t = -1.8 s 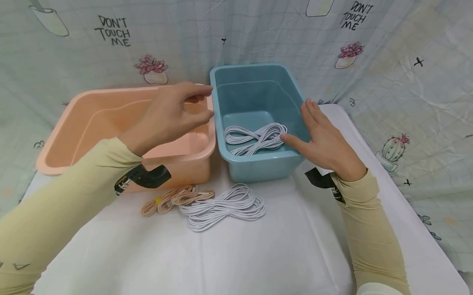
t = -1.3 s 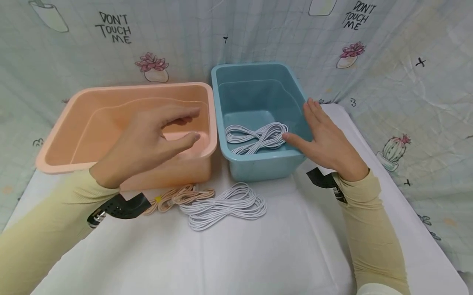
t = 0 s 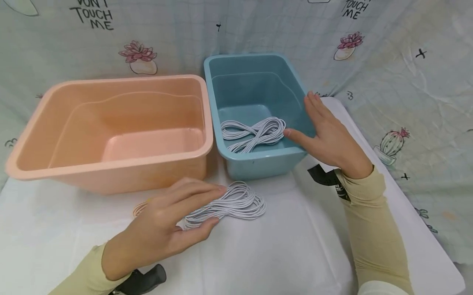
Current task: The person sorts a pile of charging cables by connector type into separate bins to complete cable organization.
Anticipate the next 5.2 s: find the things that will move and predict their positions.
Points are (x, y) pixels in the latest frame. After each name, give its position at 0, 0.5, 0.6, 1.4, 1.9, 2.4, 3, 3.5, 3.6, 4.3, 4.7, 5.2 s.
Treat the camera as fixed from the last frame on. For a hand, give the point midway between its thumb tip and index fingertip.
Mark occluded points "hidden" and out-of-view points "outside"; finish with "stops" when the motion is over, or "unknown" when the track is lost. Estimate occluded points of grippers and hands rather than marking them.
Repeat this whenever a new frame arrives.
coiled white charging cable: (223, 203) (223, 203) (223, 203) (223, 203) (223, 203) (223, 203) (226, 199) (227, 204) (228, 206) (227, 206) (231, 207) (234, 207)
left hand: (222, 207) (231, 209) (232, 210) (224, 203) (222, 200) (221, 198) (221, 197) (227, 204) (228, 205) (221, 208) (226, 206) (224, 201)

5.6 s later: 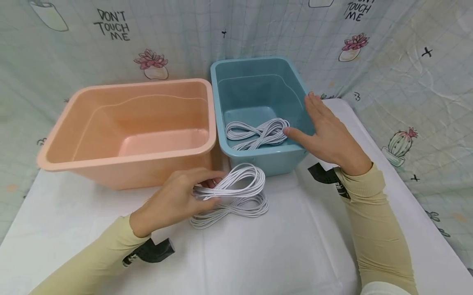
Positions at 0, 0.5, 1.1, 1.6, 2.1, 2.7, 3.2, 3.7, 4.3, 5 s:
coiled white charging cable: (222, 188) (219, 184) (217, 186) (219, 167) (227, 138) (247, 113) (254, 98) (274, 87) (281, 88) (267, 96)
left hand: (221, 190) (218, 185) (214, 188) (215, 171) (211, 143) (243, 115) (252, 99) (273, 88) (280, 88) (265, 97)

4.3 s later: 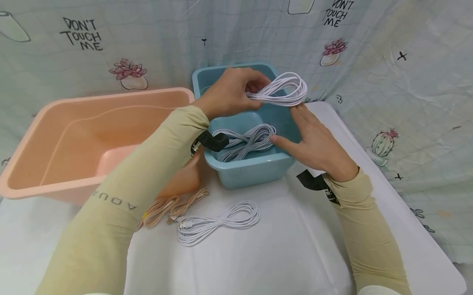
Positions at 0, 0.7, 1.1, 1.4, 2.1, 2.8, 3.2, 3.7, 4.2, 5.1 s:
coiled white charging cable: (265, 94) (251, 103) (248, 106) (247, 105) (242, 134) stops
left hand: (264, 94) (249, 104) (247, 107) (247, 105) (248, 96) (237, 95) (227, 110) (218, 140) (217, 181) (234, 218)

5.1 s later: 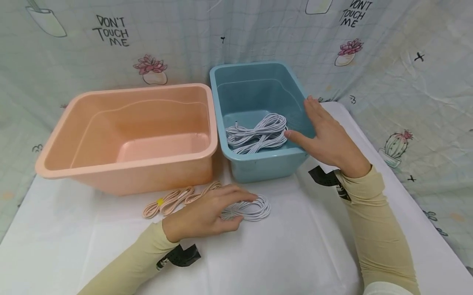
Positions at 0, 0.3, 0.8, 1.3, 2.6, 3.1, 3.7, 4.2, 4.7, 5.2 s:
coiled white charging cable: (235, 210) (235, 210) (235, 210) (234, 210) (236, 210) (237, 210) (239, 207) (241, 203) stops
left hand: (248, 209) (245, 204) (242, 208) (238, 209) (239, 212) (240, 211) (240, 209) (241, 204) stops

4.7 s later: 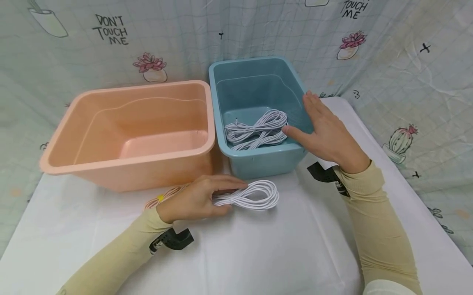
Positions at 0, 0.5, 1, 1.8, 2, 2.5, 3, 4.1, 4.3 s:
coiled white charging cable: (238, 197) (238, 196) (239, 191) (242, 166) (243, 159) (242, 131) (246, 112) (259, 79) (263, 77)
left hand: (239, 198) (238, 197) (238, 191) (240, 165) (242, 158) (239, 129) (244, 112) (258, 77) (261, 76)

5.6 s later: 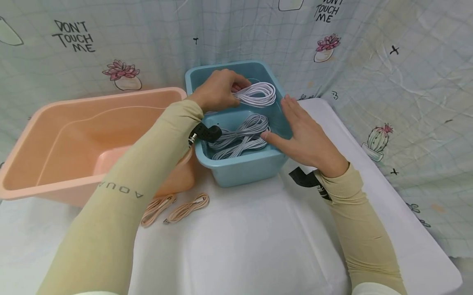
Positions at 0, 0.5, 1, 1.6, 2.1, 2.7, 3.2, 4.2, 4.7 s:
coiled white charging cable: (243, 95) (234, 126) stops
left hand: (242, 93) (241, 85) (229, 76) (199, 78) (177, 94) (164, 117) (150, 147) (164, 213) (181, 208)

